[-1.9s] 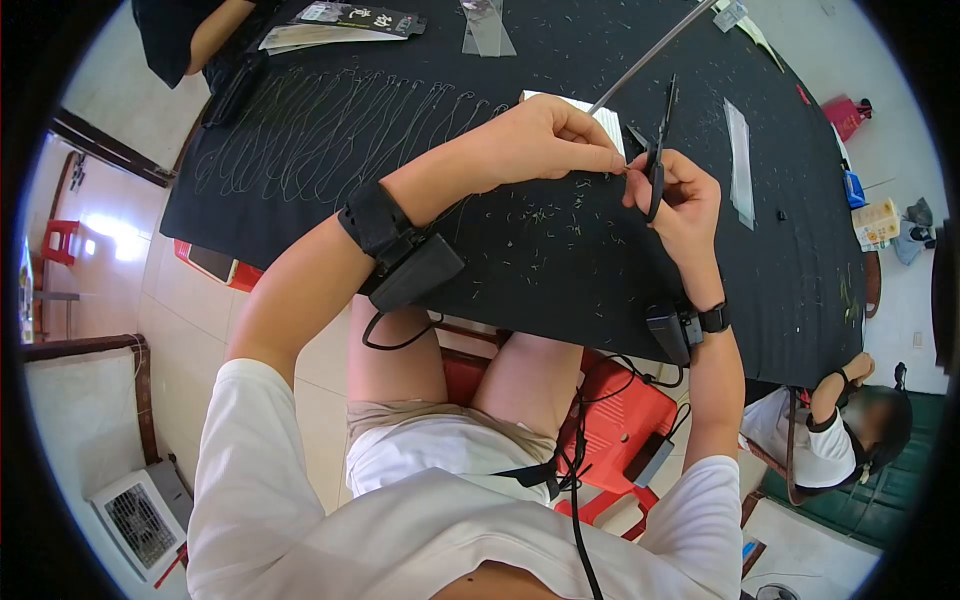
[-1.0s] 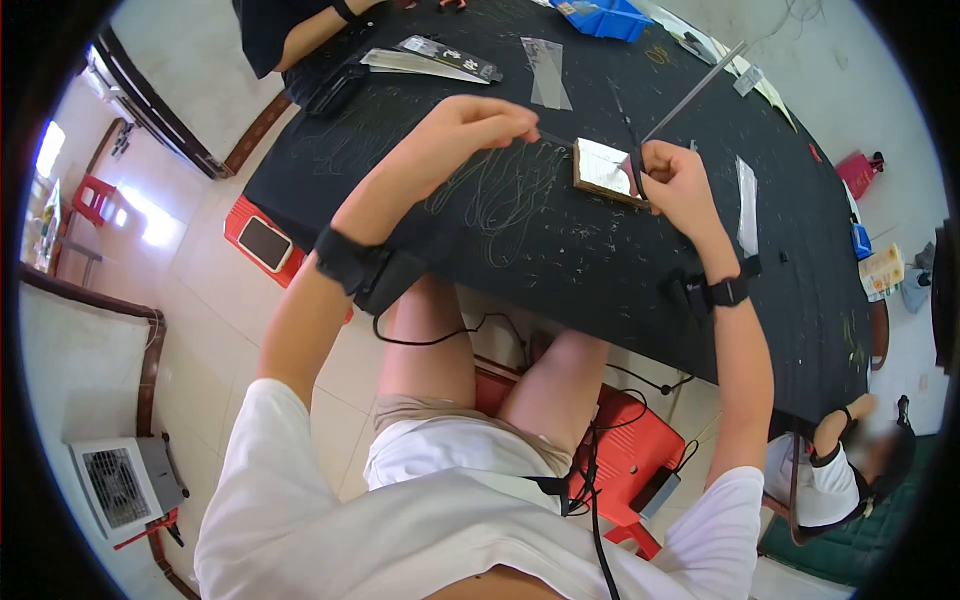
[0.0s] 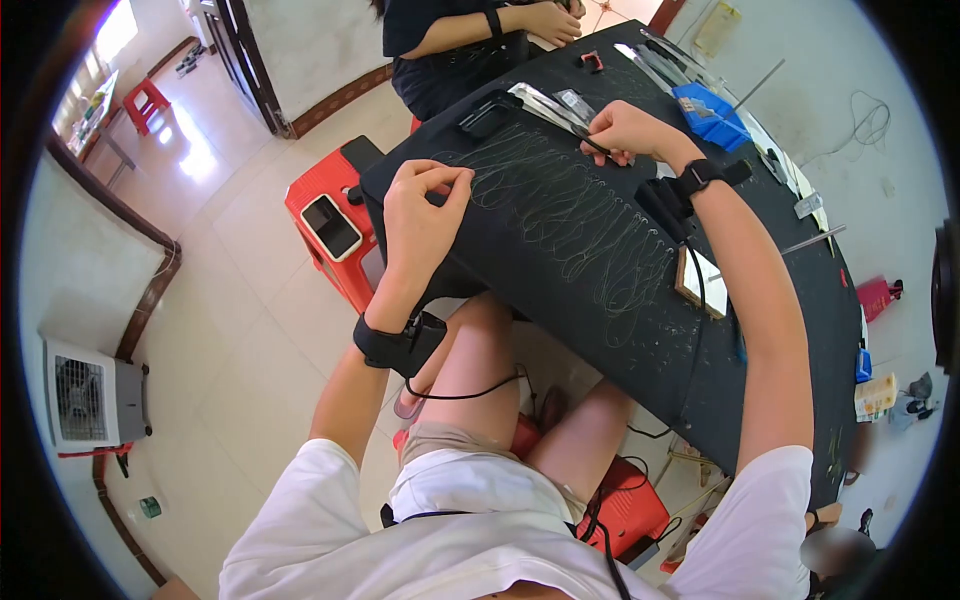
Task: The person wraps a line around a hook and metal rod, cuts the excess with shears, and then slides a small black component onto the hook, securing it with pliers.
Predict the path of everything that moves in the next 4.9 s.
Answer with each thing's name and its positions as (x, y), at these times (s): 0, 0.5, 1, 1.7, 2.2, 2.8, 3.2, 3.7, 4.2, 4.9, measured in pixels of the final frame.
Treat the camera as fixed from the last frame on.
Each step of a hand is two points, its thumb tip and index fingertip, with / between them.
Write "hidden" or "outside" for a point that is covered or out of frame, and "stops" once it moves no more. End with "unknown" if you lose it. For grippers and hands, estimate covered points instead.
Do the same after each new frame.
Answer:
black scissors: (581, 133) (554, 126) (556, 131) (573, 132) (652, 259) (772, 382) (769, 374) (760, 378) (755, 387) (758, 389)
thin fishing line with hook: (528, 156) (507, 151) (510, 159) (519, 162) hidden hidden hidden hidden hidden hidden
left hand: (464, 177)/(463, 170) (458, 180)/(452, 175) (458, 184)/(455, 181) (461, 190)/(459, 180) (577, 216)/(578, 204) (754, 266)/(751, 261) (738, 241)/(730, 238) (722, 257)/(719, 255) (731, 261)/(722, 250) (720, 247)/(711, 238)
right hand: (585, 145)/(594, 155) (554, 134)/(564, 142) (558, 139)/(567, 146) (574, 142)/(578, 146) (670, 302)/(686, 292) (771, 389)/(773, 388) (765, 391)/(779, 390) (767, 399)/(778, 395) (766, 407)/(780, 400) (815, 416)/(822, 402)

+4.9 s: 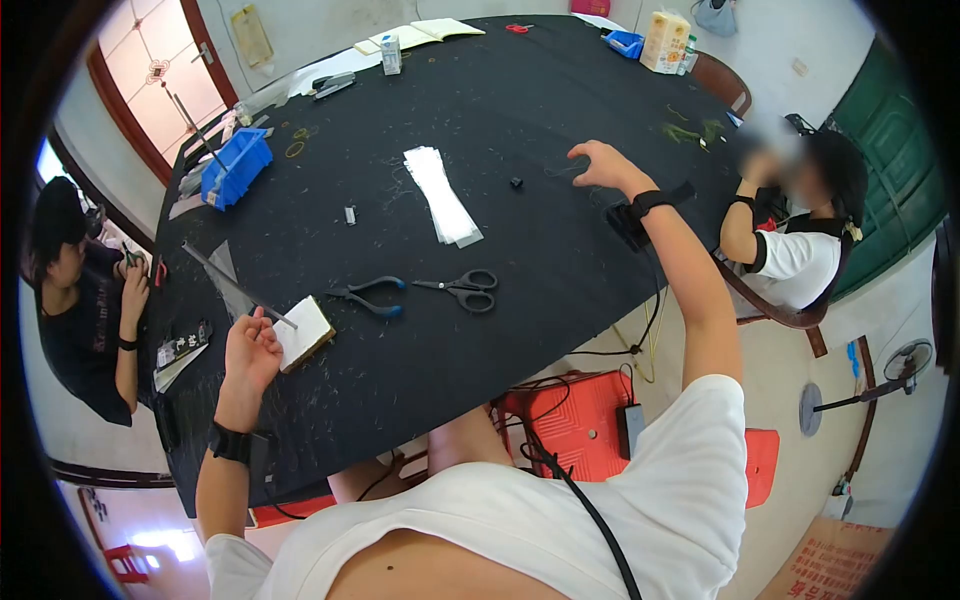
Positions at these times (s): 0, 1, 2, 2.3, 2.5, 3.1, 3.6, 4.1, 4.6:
left hand: (258, 318)/(261, 309) (253, 329)/(256, 316) (246, 394)/(286, 404) (251, 381)/(284, 381) (255, 372)/(286, 371) (250, 320)/(295, 310) (241, 324)/(294, 314) (242, 324)/(299, 314) (248, 325)/(306, 317)
right hand: (580, 182)/(572, 159) (560, 106)/(563, 105) (210, 352)/(210, 346) (242, 307)/(240, 303) (260, 313)/(259, 308) (305, 296)/(302, 296) (296, 349)/(284, 345) (297, 364)/(286, 361) (301, 365)/(292, 362)

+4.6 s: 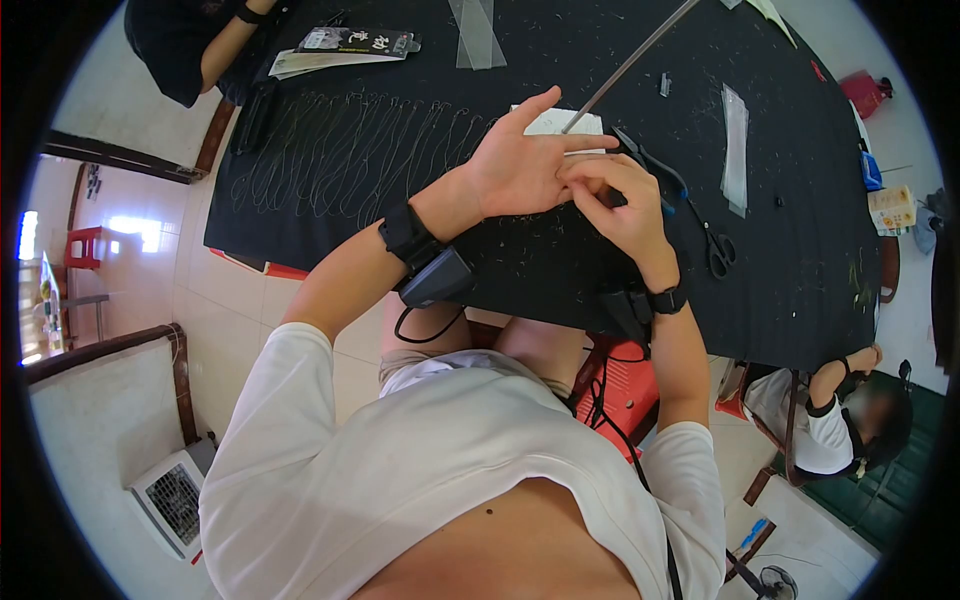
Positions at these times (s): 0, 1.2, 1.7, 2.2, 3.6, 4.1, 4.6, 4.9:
left hand: (550, 94)/(618, 148) (563, 106)/(619, 160) (566, 105)/(618, 164) (565, 111)/(620, 164) (569, 112)/(622, 167) (573, 118)/(610, 145) (595, 156)/(607, 154) (590, 153)/(602, 148)
right hand: (575, 188)/(571, 178) (575, 181)/(572, 166) (575, 181)/(574, 166) (574, 182)/(574, 170) (574, 186)/(570, 174) (613, 161)/(620, 153) (621, 155)/(627, 148) (611, 158)/(620, 154)

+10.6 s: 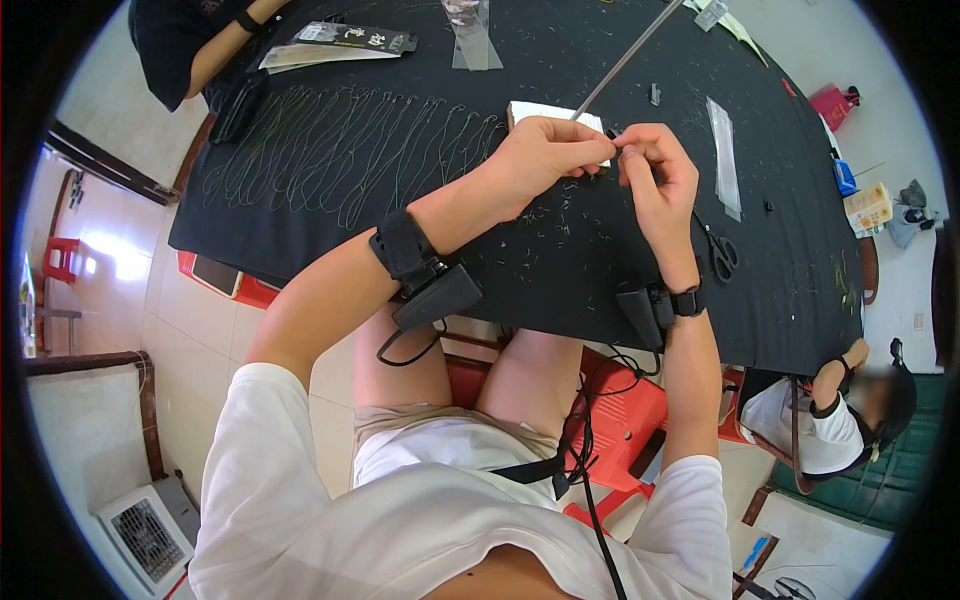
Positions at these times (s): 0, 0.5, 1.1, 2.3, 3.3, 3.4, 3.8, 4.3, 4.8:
thin fishing line with hook: (615, 145) (618, 147) (617, 153) (615, 134) (614, 134) (613, 134) (613, 136) (630, 136) (640, 147)
right hand: (628, 147)/(620, 142) (636, 145)/(633, 143) (622, 151)/(626, 152) (623, 141)/(624, 139) (617, 143)/(623, 138) (617, 145)/(623, 139) (616, 145)/(623, 141) (637, 141)/(641, 134) (658, 138)/(650, 123)

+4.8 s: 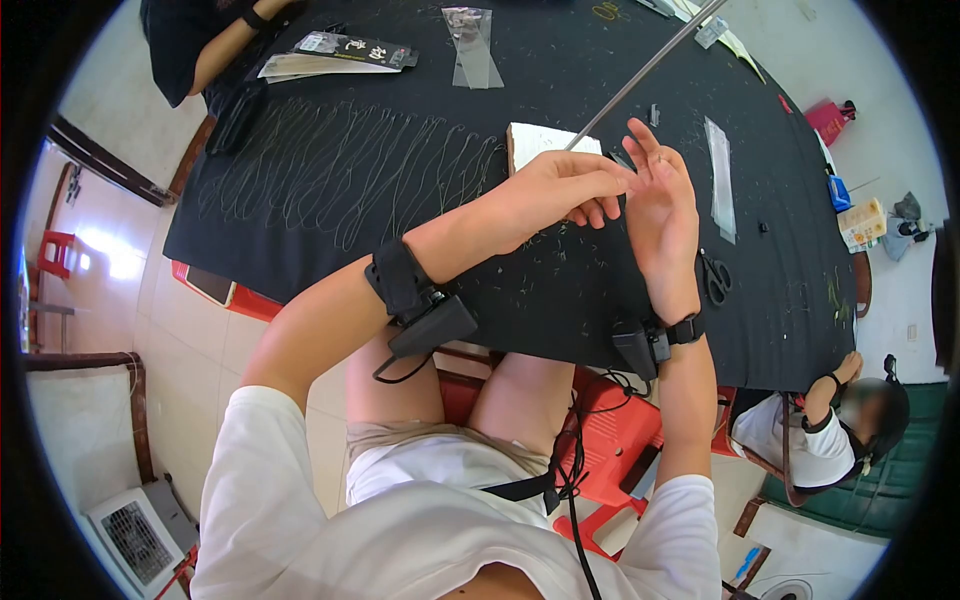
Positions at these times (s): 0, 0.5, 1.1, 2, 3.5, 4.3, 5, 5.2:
thin fishing line with hook: (641, 175) (637, 163) (642, 164) (574, 249) (608, 335) (665, 165) (631, 168) (628, 168)
left hand: (619, 182)/(638, 189) (611, 158)/(629, 173) (618, 165)/(637, 176) (580, 132)/(623, 126) (594, 110)/(642, 134) (603, 118)/(624, 122) (614, 165)/(620, 182) (612, 167)/(617, 182)
right hand: (660, 167)/(652, 151) (663, 163)/(646, 152) (659, 164)/(643, 153) (582, 250)/(587, 244) (607, 337)/(614, 328) (673, 173)/(663, 163) (640, 169)/(627, 158) (639, 170)/(628, 157)

